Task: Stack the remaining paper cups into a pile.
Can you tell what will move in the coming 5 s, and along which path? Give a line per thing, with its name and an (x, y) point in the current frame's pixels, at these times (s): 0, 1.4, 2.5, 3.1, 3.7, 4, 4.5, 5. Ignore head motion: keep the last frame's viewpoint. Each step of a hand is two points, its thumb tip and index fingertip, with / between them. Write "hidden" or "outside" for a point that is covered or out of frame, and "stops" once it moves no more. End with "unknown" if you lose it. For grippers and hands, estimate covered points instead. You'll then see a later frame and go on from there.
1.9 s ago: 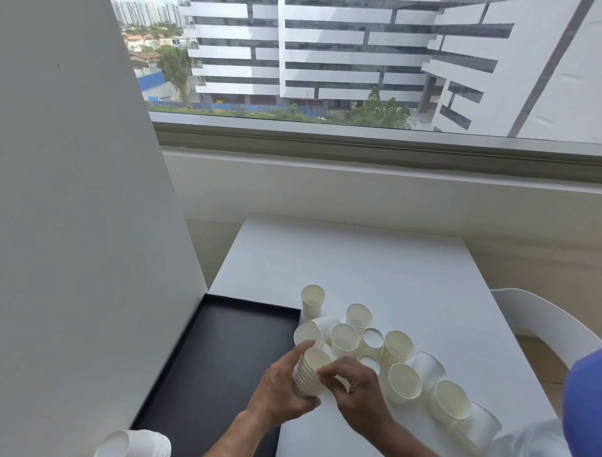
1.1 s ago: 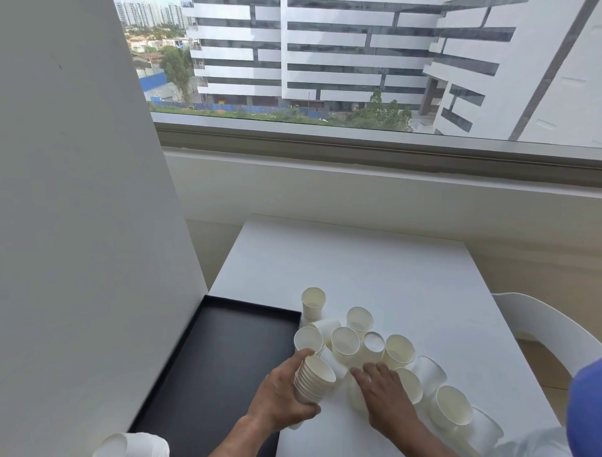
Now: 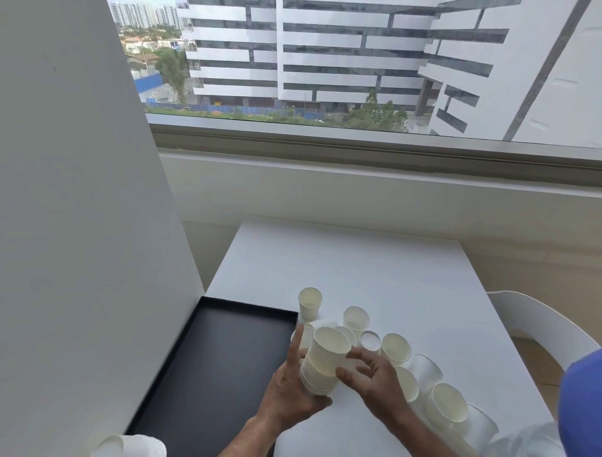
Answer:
tall stack of white paper cups: (318, 376) (321, 388) (286, 374) (289, 379) (302, 379) (285, 373) (277, 370) (282, 372)
white paper cup: (405, 384) (336, 363) hidden hidden hidden hidden hidden hidden
white paper cup: hidden hidden (327, 381) (332, 380) (310, 359) hidden hidden hidden
left hand: (329, 403)/(299, 324) (327, 419)/(315, 340) (297, 404)/(284, 346) (301, 410)/(288, 350) (311, 413)/(305, 345) (294, 402)/(284, 343) (286, 398)/(273, 341) (289, 401)/(278, 339)
right hand: (336, 374)/(339, 352) (355, 375)/(346, 364) (337, 416)/(342, 405) (332, 387)/(335, 386) (315, 377)/(311, 376) (324, 372)/(301, 351) (328, 382)/(315, 374) (326, 347)/(322, 338)

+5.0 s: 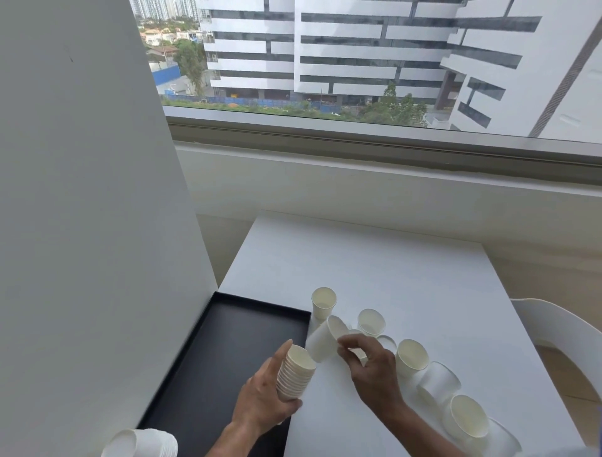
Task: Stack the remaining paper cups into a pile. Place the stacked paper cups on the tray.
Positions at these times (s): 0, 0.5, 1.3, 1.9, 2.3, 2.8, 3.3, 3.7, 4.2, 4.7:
tall stack of white paper cups: (294, 374) (309, 375) (310, 372) (324, 379) (316, 370) (311, 368) (322, 374) (330, 376) (309, 370) (261, 397)
white paper cup: (325, 339) (317, 357) hidden hidden hidden hidden hidden hidden hidden hidden
white paper cup: (356, 343) (356, 343) (352, 376) (333, 356) hidden hidden hidden hidden hidden hidden
white paper cup: (343, 342) (343, 342) (343, 342) (343, 342) (343, 342) (348, 354) (371, 344) (348, 363) hidden hidden
left hand: (301, 405)/(291, 340) (316, 409)/(311, 343) (317, 407)/(309, 341) (329, 414)/(318, 338) (325, 406)/(314, 339) (318, 404)/(308, 337) (322, 411)/(319, 340) (332, 410)/(325, 337) (330, 397)/(294, 332) (258, 387)/(255, 405)
right hand: (341, 351)/(337, 343) (331, 375)/(321, 366) (364, 386)/(353, 384) (350, 369)/(341, 359) (371, 391)/(346, 358) (362, 389)/(353, 357) (377, 333)/(378, 329) (353, 351)/(346, 341) (336, 391)/(332, 360) (276, 425)/(281, 386)

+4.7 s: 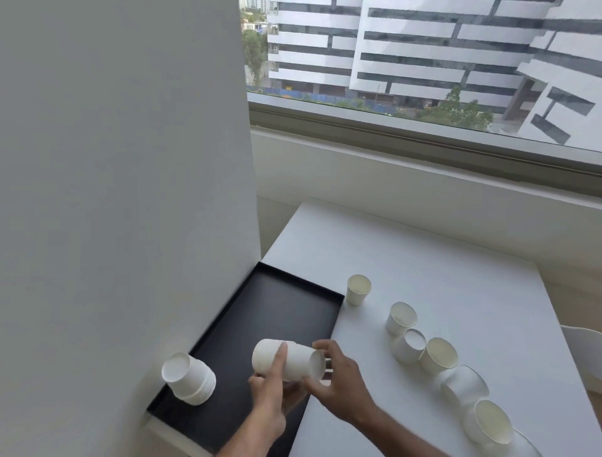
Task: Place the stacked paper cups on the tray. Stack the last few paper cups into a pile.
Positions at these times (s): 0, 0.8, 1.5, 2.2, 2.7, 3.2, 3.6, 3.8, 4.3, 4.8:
tall stack of white paper cups: (289, 361) (227, 388) stops
white paper cup: (488, 423) (488, 423) (488, 423) (488, 423) (463, 413) (403, 399) (383, 383) (379, 382) (375, 389) (385, 383)
white paper cup: (464, 386) (464, 386) (464, 386) (464, 386) (464, 386) (464, 386) (464, 386) (451, 394) (401, 369) hidden
left hand: (290, 348)/(283, 366) (200, 398)/(237, 413) (207, 417)/(240, 424) (367, 399)/(363, 396) (405, 428)/(403, 388) (413, 426)/(404, 389) (392, 412)/(383, 375) (388, 410)/(378, 374) (383, 415)/(376, 377) (392, 414)/(391, 363)
right hand: (304, 381)/(311, 350) (214, 396)/(211, 353) (225, 410)/(228, 353) (436, 395)/(453, 376) (455, 423)/(474, 401) (400, 385)/(412, 382) (454, 381)/(467, 369) (446, 394)/(455, 378) (404, 388)/(401, 370) (418, 385)/(411, 371)

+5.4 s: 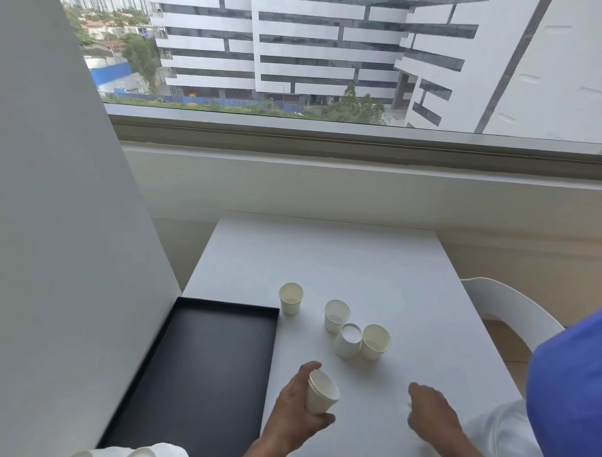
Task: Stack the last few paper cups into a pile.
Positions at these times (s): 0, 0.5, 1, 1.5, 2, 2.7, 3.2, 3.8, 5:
white paper cup: (321, 393) (317, 394) (316, 386) (316, 383) (318, 386) (312, 378) (307, 383) (309, 377) (300, 360)
white paper cup: (414, 403) (327, 367) hidden hidden hidden hidden hidden hidden hidden
white paper cup: (374, 342) (374, 342) (374, 342) (382, 354) (324, 365) hidden hidden hidden hidden
white paper cup: (348, 340) (348, 340) (348, 340) (348, 340) (348, 340) (347, 340) (345, 361) (314, 341) hidden
left hand: (335, 423)/(324, 368) (332, 419)/(313, 352) (329, 413)/(319, 361) (331, 408)/(319, 355) (334, 409)/(314, 344) (328, 404)/(315, 354) (323, 406)/(309, 354) (326, 392)/(297, 331) (316, 382)/(298, 335)
right hand: (420, 408)/(413, 401) (335, 372)/(333, 361) (370, 374)/(363, 358) (387, 379)/(377, 375) (337, 377)/(325, 363) (342, 367)/(339, 328) (349, 367)/(348, 344) (322, 370)/(323, 351) (351, 346)/(339, 329)

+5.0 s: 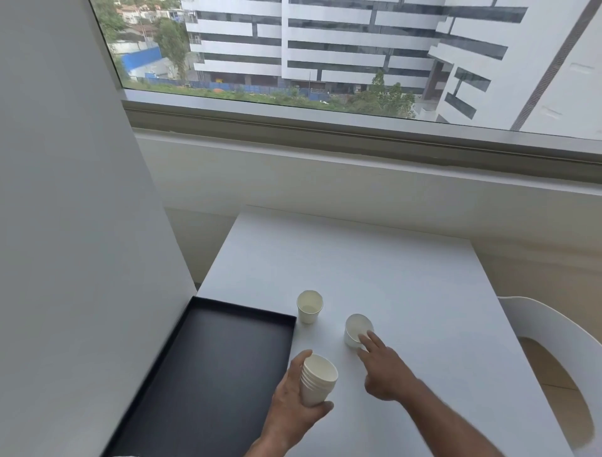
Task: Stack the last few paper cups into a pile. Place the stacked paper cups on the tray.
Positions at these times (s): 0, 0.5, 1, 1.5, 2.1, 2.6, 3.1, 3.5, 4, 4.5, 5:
white paper cup: (317, 385) (315, 384) (310, 375) (302, 368) (304, 372) (307, 385) (288, 396) (280, 414) outside outside outside
white paper cup: (357, 331) (341, 341) (315, 353) hidden hidden hidden hidden hidden hidden hidden hidden
white paper cup: (309, 306) (309, 306) (309, 306) (309, 306) (323, 326) (310, 361) hidden hidden hidden hidden hidden
left hand: (333, 411)/(316, 356) (329, 408)/(313, 350) (324, 392)/(307, 342) (317, 384)/(298, 337) (319, 390)/(295, 335) (327, 403)/(302, 345) (306, 394)/(270, 372) (253, 416)/(270, 434) outside outside outside
right hand: (373, 370)/(361, 348) (358, 354)/(352, 347) (340, 360)/(319, 352) (335, 341)/(326, 328) (340, 333)/(332, 326) (330, 377)/(308, 362) (286, 442)/(308, 407) (286, 439)/(296, 402) outside/(229, 446) outside outside/(283, 440)

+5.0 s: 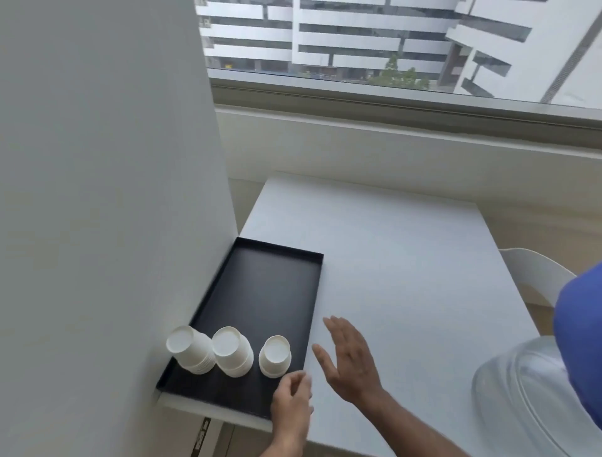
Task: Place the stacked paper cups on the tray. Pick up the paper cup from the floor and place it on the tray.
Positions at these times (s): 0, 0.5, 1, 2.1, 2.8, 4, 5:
white paper cup: hidden outside outside outside (419, 360) (293, 332) hidden
left hand: (308, 377)/(308, 375) (407, 395)/(398, 350) (465, 434)/(436, 394) (445, 431)/(422, 385) (440, 372)/(421, 355) (287, 340)/(282, 321) (282, 364)/(279, 341)
right hand: (317, 345)/(327, 318) (426, 401)/(455, 372) outside outside (424, 381)/(415, 367) (360, 385)/(384, 354) (360, 386)/(384, 355)

